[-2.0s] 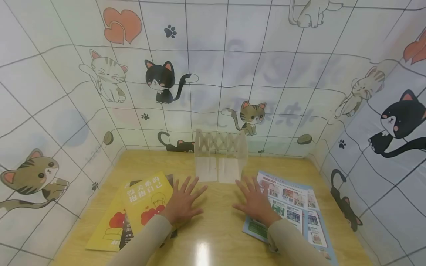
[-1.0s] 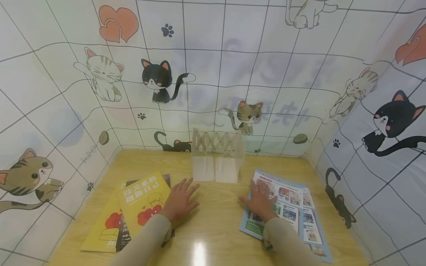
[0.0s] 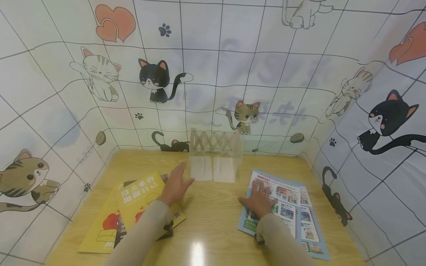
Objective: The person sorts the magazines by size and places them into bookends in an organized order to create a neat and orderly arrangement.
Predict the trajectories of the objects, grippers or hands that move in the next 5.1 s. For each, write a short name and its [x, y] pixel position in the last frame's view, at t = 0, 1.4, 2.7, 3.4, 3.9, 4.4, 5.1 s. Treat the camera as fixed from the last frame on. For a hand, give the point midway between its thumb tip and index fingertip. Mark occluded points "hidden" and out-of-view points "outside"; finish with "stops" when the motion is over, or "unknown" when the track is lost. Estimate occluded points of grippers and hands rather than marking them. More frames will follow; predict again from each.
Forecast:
left hand: [192, 170] [197, 150] stops
right hand: [250, 189] [252, 190] [251, 197] [252, 201] [252, 203] [249, 197] [253, 197]

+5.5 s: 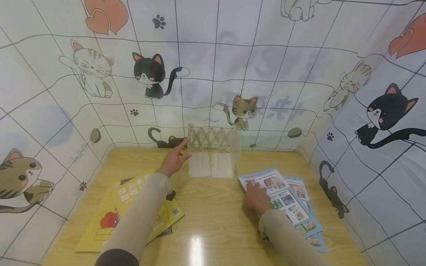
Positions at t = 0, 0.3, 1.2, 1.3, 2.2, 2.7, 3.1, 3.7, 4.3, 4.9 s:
light blue magazine: [278, 202] [279, 203] [281, 202] [281, 202] [273, 203] [268, 203] [264, 201] [255, 196] [239, 183] [238, 170]
right hand: [252, 192] [252, 191] [253, 183] [253, 183] [251, 184] [248, 187] [247, 187] [245, 186] [245, 182] [249, 175]

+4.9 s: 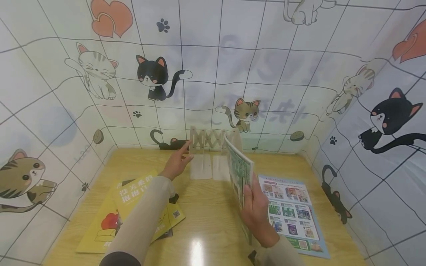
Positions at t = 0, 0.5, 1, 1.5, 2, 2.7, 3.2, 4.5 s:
light blue magazine: [240, 173] [241, 168] [239, 162] [236, 154] [228, 150] [224, 148] stops
right hand: [251, 178] [251, 173] [249, 170] [245, 166] [237, 164] [231, 164] [227, 161] [224, 160]

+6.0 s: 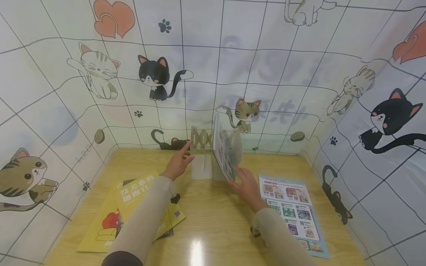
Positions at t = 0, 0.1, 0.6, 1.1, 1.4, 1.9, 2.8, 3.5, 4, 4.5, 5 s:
light blue magazine: [290, 212] [290, 212] [290, 212] [290, 212] [290, 212] [290, 210] [298, 210] [300, 210] [302, 210] [297, 207] [294, 206]
right hand: [233, 174] [235, 175] [246, 181] [252, 187] [258, 188] [264, 191] [269, 190] [271, 185] stops

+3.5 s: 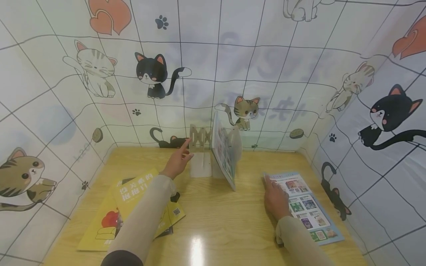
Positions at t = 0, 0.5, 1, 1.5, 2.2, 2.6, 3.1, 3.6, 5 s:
light blue magazine: [300, 207] [301, 207] [296, 204] [293, 204] [287, 203] [283, 200] [275, 195] [269, 196] [263, 202]
right hand: [270, 182] [271, 180] [269, 180] [269, 181] [266, 182] [264, 181] [260, 179] [257, 183] [255, 193]

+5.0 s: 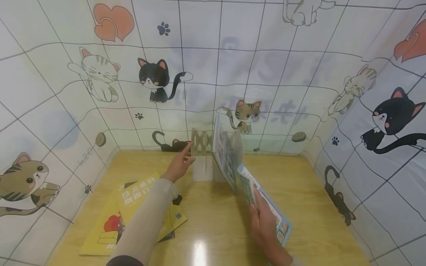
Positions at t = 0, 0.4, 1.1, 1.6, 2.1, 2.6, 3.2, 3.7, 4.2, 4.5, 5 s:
light blue magazine: [264, 205] [260, 205] [240, 186] [235, 175] [233, 166] [230, 160] [229, 157] [227, 155] [226, 153] [225, 152] [226, 157]
right hand: [256, 197] [255, 197] [250, 186] [247, 175] [245, 169] [242, 162] [243, 157] [240, 158] [241, 156] [241, 152] [242, 156]

